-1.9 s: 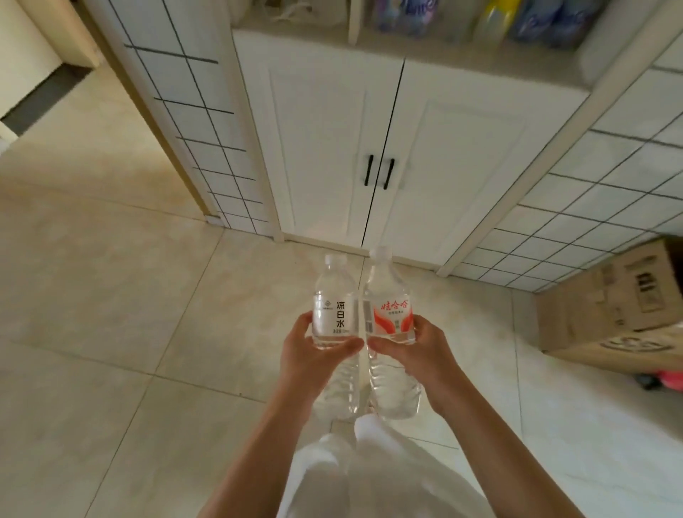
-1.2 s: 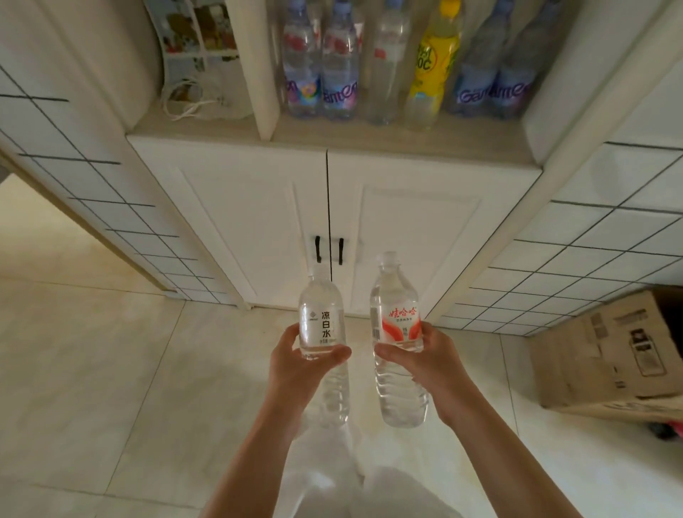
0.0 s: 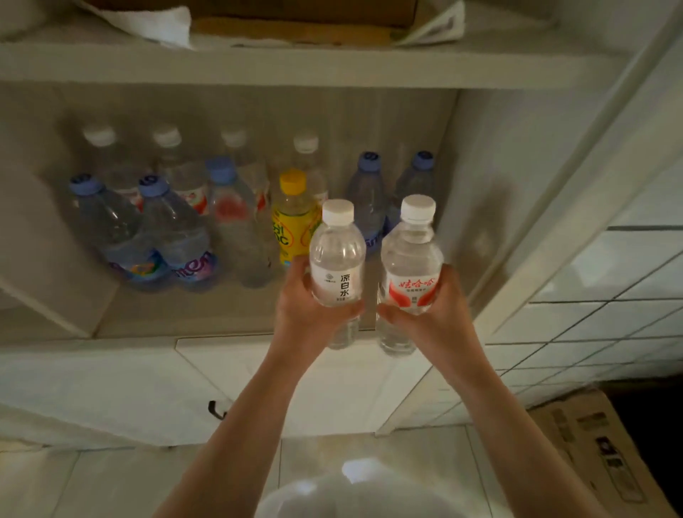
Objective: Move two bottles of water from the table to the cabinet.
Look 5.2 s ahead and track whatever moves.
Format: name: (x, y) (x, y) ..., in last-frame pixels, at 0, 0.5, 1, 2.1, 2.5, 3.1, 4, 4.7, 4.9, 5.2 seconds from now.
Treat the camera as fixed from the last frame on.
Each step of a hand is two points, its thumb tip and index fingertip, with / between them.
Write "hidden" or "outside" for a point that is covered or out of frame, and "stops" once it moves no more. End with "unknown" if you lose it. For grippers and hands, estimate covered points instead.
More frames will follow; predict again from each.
clear water bottle with white label: (337, 274) (348, 262) (349, 265) (363, 232) (362, 228) hidden hidden hidden hidden hidden
clear water bottle with red and white label: (409, 278) (423, 262) (422, 263) (424, 228) (423, 223) hidden hidden hidden hidden hidden
left hand: (369, 307)/(330, 256) (373, 293)/(341, 242) (368, 303)/(330, 261) (375, 270)/(342, 240) (318, 329)/(311, 304) outside unknown
right hand: (380, 310)/(411, 271) (387, 291)/(424, 254) (391, 309)/(427, 275) (397, 287)/(424, 258) (379, 324)/(394, 289) outside unknown

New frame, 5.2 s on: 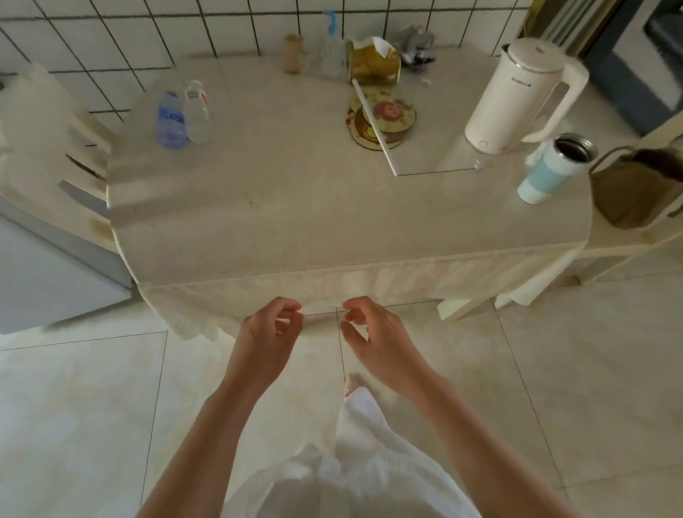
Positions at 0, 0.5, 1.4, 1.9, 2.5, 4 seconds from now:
water bottle with blue cap and blue label: (171, 121) (171, 121) (171, 121) (173, 117) (169, 124) (335, 163)
clear water bottle with red and white label: (197, 112) (197, 112) (197, 112) (198, 109) (201, 116) (381, 170)
left hand: (300, 313)/(302, 310) (271, 234)/(275, 226) (162, 128)/(150, 116) (187, 126)/(156, 110) (181, 121)/(160, 124) (347, 168)/(347, 164)
right hand: (342, 321)/(342, 303) (312, 207)/(311, 203) (189, 103)/(204, 106) (182, 106)/(208, 109) (185, 116)/(201, 121) (363, 155)/(374, 167)

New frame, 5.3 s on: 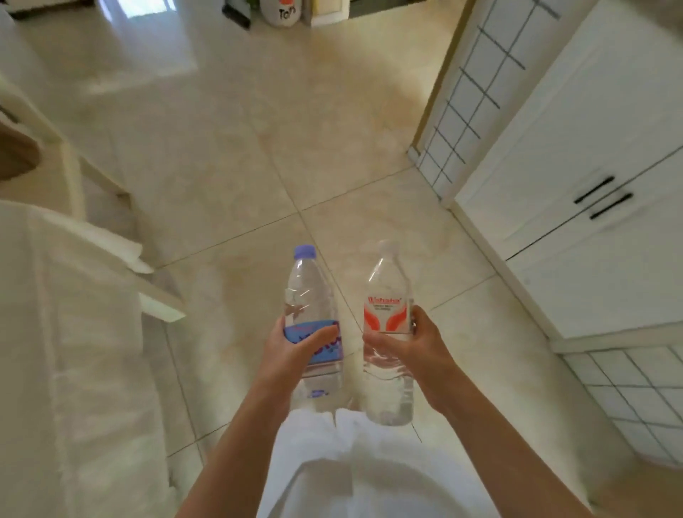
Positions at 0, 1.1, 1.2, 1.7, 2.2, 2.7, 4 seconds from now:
water bottle with blue cap and blue label: (313, 331) (558, 167) (582, 164) outside outside outside outside
clear water bottle with red and white label: (387, 333) (616, 208) (635, 207) outside outside outside outside
left hand: (336, 331)/(315, 314) (559, 188)/(548, 181) (579, 186)/(573, 174) outside outside outside outside
right hand: (360, 338)/(377, 315) (587, 204)/(596, 213) (606, 203)/(614, 212) outside outside outside outside

